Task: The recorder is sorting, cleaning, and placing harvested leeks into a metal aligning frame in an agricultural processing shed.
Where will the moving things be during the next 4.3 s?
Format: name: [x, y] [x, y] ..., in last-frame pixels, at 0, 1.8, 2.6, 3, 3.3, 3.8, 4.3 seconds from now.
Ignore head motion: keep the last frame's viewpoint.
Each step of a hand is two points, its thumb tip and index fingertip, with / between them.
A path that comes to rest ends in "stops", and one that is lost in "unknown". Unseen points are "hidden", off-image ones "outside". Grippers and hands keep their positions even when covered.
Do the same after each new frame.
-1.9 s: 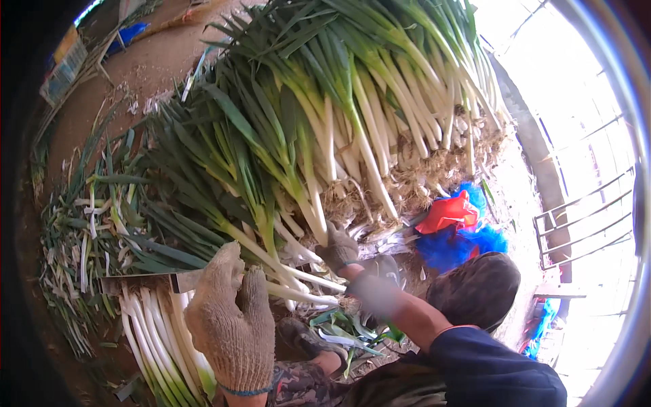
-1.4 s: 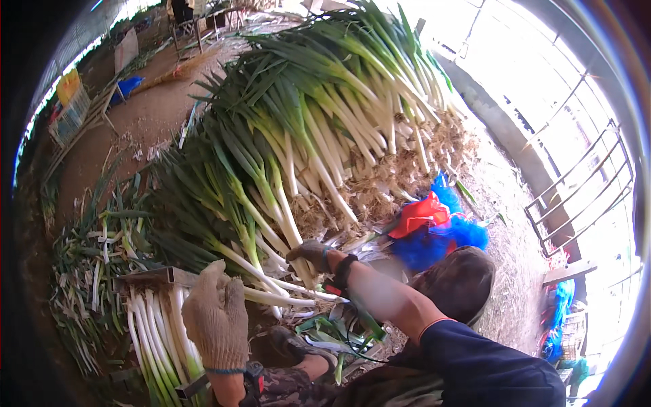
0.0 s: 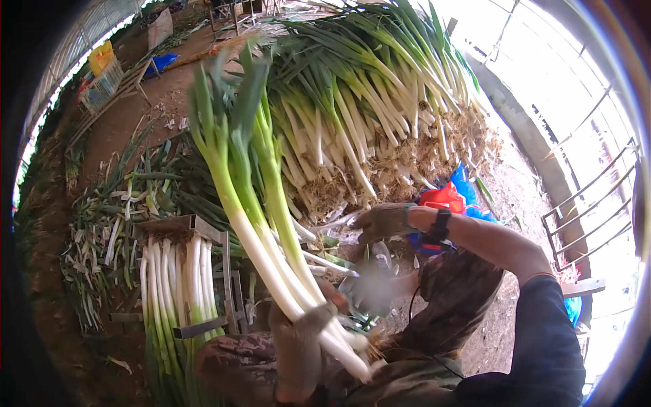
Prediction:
bunch of leeks: [256, 224] [261, 242] [275, 283] [314, 354] outside [353, 318] [351, 382]
single long leek: [332, 117] [263, 150] hidden hidden hidden hidden hidden
left hand: [330, 306]/[323, 286] [321, 276]/[316, 271] [313, 309]/[318, 309] [346, 385]/[344, 371] outside [354, 306]/[320, 284] [344, 328]/[340, 306]
right hand: [360, 241]/[356, 231] [332, 235]/[336, 211] [377, 382]/[367, 381] [336, 337]/[303, 331] [322, 391]/[299, 378] [290, 302]/[292, 245] [303, 261]/[301, 234]

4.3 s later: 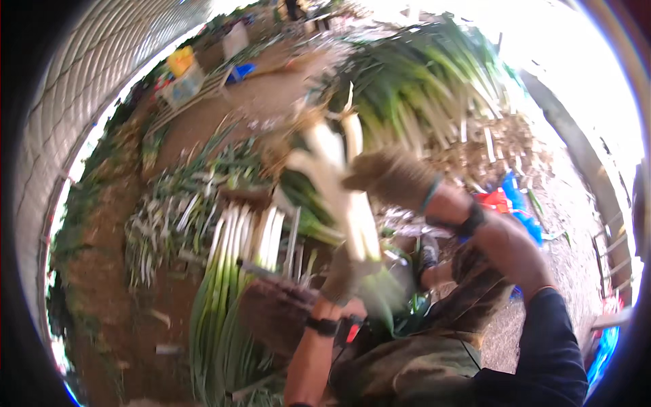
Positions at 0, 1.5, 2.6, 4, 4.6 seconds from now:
bunch of leeks: [363, 242] [235, 258] [241, 268] [236, 271] hidden
bunch of three leeks: hidden [305, 194] [330, 225] [406, 199] [497, 242]
left hand: [381, 267]/[381, 251] [245, 287]/[234, 269] [238, 296]/[228, 278] [390, 226]/[368, 175] [495, 266]/[488, 238]
right hand: [354, 186]/[356, 171] [303, 235]/[296, 223] [353, 248]/[360, 233] [466, 173]/[461, 168] [530, 208]/[528, 204]

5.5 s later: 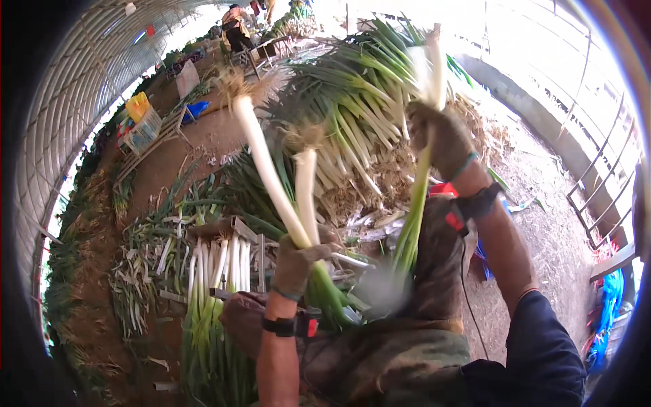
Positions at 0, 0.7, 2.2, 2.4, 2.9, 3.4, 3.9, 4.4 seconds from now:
bunch of three leeks: [308, 244] [335, 228] [358, 233] [365, 253] [378, 259] [101, 229] [150, 381] [186, 301]
left hand: [325, 251]/[328, 231] [344, 242]/[341, 210] [365, 274]/[369, 242] [373, 286]/[386, 242] [410, 289]/[405, 259] [116, 244]/[108, 226] [153, 396]/[146, 391] [188, 315]/[181, 313]
right hand: [415, 109]/[411, 118] [312, 201]/[318, 186] [342, 193]/[327, 173] [343, 217]/[323, 193] [367, 234]/[343, 216] [186, 148]/[172, 136] [226, 227]/[226, 228] [190, 270]/[196, 273]

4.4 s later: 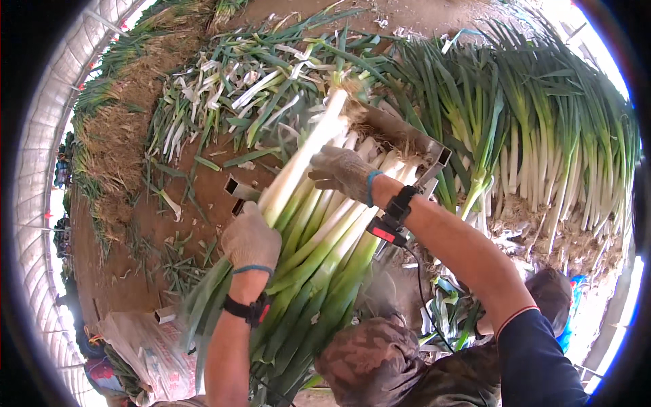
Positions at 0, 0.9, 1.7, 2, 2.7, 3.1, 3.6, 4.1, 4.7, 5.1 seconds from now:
bunch of three leeks: [271, 209] [262, 209] [269, 213] [259, 219] [257, 206] stops
leek with dark leaves: hidden hidden hidden hidden [457, 203] [443, 214] [427, 231] [436, 222] stops
single slender leek: hidden hidden hidden hidden [498, 182] [498, 182] [498, 182] [466, 156] [430, 154] [430, 154]
left hand: [261, 230]/[249, 219] [261, 232]/[244, 218] [265, 241]/[253, 214] [252, 244]/[230, 227] [240, 236]/[219, 218] [248, 249]/[236, 223] [516, 291]/[505, 250] [520, 283]/[520, 251] [521, 254]/[519, 231] [521, 263]/[518, 238]
right hand: [308, 161]/[309, 162] [332, 152]/[328, 142] [313, 128]/[331, 150] [308, 129]/[326, 158] [473, 187]/[466, 196] [447, 240]/[458, 229] [429, 268]/[431, 249] [437, 236]/[440, 231] [450, 183]/[464, 173] [448, 170]/[468, 160]

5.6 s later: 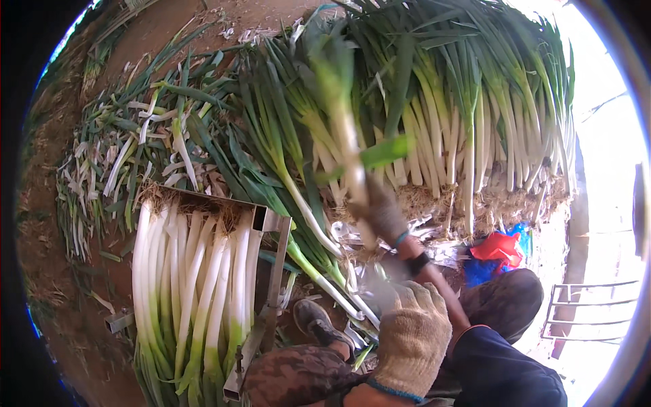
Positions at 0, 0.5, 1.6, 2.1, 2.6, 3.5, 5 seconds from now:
thick leek with bent leaf: [342, 120] [281, 218] [281, 218] hidden hidden hidden hidden
small handful of leeks: hidden [338, 125] [322, 171] [286, 198] stops
single pale-stemmed leek: hidden hidden hidden [312, 135] [332, 98] [277, 134] [302, 121]
left hand: [430, 315]/[421, 290] [419, 305]/[408, 277] [427, 316]/[417, 291] [426, 310]/[415, 288] [421, 312]/[409, 286] [421, 310]/[407, 287] [414, 297]/[403, 274]
right hand: [351, 207]/[357, 169] [341, 183]/[366, 156] [348, 231]/[349, 211] [322, 213]/[328, 187] [347, 162]/[353, 154] [295, 200]/[305, 190] [328, 164]/[334, 158]

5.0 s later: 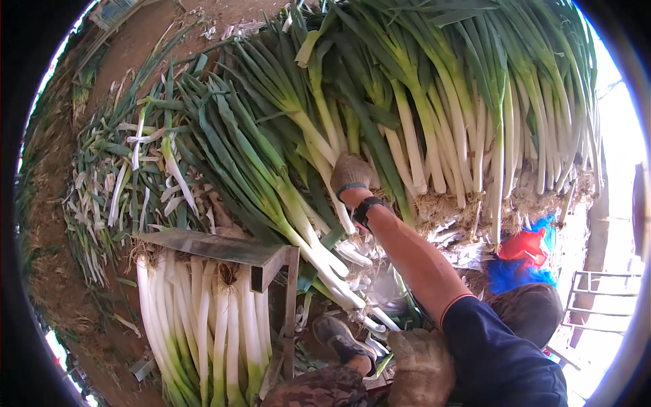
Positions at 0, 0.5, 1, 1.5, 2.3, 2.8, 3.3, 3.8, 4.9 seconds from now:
bunch of thick leeks: [325, 117] [325, 117] [346, 140] [423, 166] outside outside [546, 402] outside outside
left hand: [435, 340]/[424, 315] [434, 346]/[425, 320] [448, 369]/[443, 344] [458, 387]/[460, 369] outside outside outside outside outside
right hand: [339, 168]/[345, 160] [322, 181]/[329, 176] [357, 202]/[361, 194] [485, 197]/[487, 183] unknown

